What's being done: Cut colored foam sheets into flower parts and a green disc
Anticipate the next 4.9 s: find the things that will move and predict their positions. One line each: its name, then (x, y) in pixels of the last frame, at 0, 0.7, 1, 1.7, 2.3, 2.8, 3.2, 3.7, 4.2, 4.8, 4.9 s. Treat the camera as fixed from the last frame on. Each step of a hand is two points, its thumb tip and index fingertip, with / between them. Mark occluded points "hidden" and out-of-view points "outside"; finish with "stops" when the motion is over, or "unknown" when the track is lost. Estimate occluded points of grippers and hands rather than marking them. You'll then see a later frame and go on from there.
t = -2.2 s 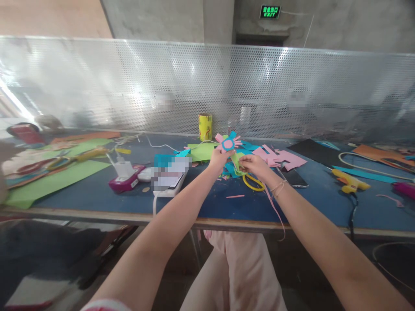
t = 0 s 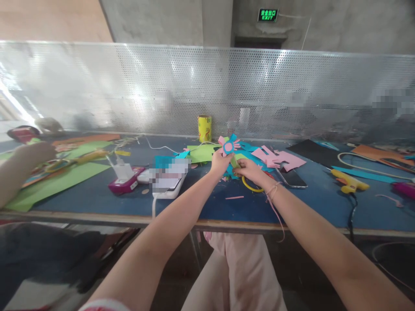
right hand: (234, 172)/(237, 171) (236, 168)/(238, 166) (236, 165)/(237, 162) (239, 159)/(240, 162) (239, 158)/(240, 161) (240, 158)/(241, 162) (239, 159)/(241, 162) (239, 159)/(240, 162) (246, 150)/(242, 159) (234, 165)/(237, 167) (234, 165)/(237, 167)

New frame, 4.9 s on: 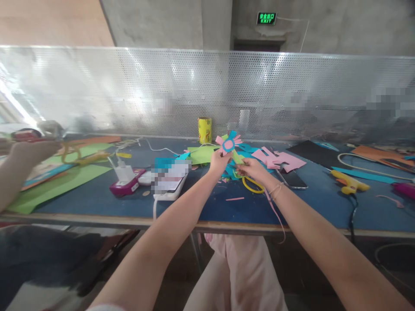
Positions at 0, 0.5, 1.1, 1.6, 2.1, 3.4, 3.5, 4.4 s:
pink and blue foam flower with green stem and leaves: (230, 149) (229, 149) (232, 152) (240, 160) (239, 161) (245, 155) (246, 154) (250, 154)
left hand: (233, 152)/(228, 156) (234, 152)/(229, 158) (238, 157)/(232, 160) (242, 166)/(237, 168) (245, 168)/(237, 168) (239, 164)/(235, 165) (238, 163)/(235, 165) (232, 161)/(232, 161)
right hand: (234, 167)/(238, 168) (235, 164)/(239, 167) (237, 166)/(238, 168) (245, 157)/(246, 158) (244, 158)/(245, 159) (252, 154)/(253, 153) (253, 153)/(254, 153) (257, 153)/(259, 153)

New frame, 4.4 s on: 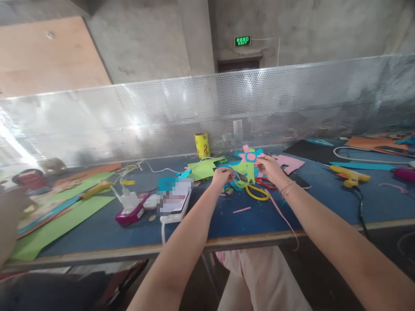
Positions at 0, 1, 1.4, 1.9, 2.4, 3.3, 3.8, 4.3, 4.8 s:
pink and blue foam flower with green stem and leaves: (250, 162) (249, 162) (250, 163) (249, 164) (248, 165) (244, 169) (245, 166) stops
left hand: (233, 171)/(234, 171) (236, 169)/(236, 171) (236, 170)/(236, 171) (237, 169)/(236, 171) (237, 168)/(236, 172) (235, 167)/(235, 169) (236, 164)/(236, 165) (247, 170)/(244, 171) (244, 172)/(242, 173)
right hand: (255, 159)/(258, 159) (255, 160)/(257, 160) (256, 161)/(259, 159) (255, 162)/(258, 161) (254, 163)/(257, 161) (249, 166)/(251, 165) (249, 164)/(252, 162) (248, 164)/(251, 162) (247, 164)/(249, 162)

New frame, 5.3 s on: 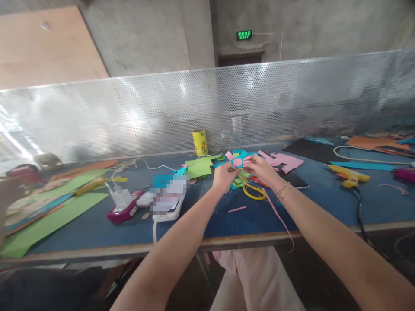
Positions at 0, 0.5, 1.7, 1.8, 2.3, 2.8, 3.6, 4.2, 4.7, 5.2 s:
pink and blue foam flower with green stem and leaves: (238, 165) (237, 165) (235, 166) (235, 165) (239, 161) (237, 163) (237, 164) (234, 163) (231, 161) (231, 162)
left hand: (241, 170)/(237, 174) (239, 172)/(237, 174) (239, 170)/(236, 173) (239, 170)/(237, 173) (234, 162)/(234, 173) (239, 163)/(233, 167) (239, 168)/(235, 163) (236, 168)/(233, 162) (232, 165)/(229, 162) (233, 166)/(229, 161)
right hand: (242, 164)/(246, 161) (240, 170)/(241, 163) (240, 170)/(242, 166) (240, 170)/(242, 165) (244, 164)/(245, 159) (243, 166)/(243, 161) (241, 168)/(240, 163) (240, 171)/(241, 167) (239, 175)/(239, 170) (240, 174)/(239, 170)

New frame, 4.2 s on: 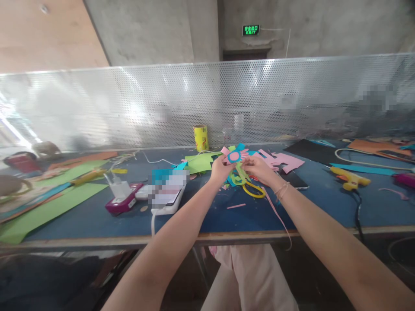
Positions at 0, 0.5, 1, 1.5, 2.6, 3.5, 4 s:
right hand: (240, 169)/(242, 165) (239, 173)/(239, 168) (241, 172)/(240, 168) (240, 173)/(240, 169) (240, 174)/(239, 169) (240, 176)/(239, 170) (240, 177)/(239, 170)

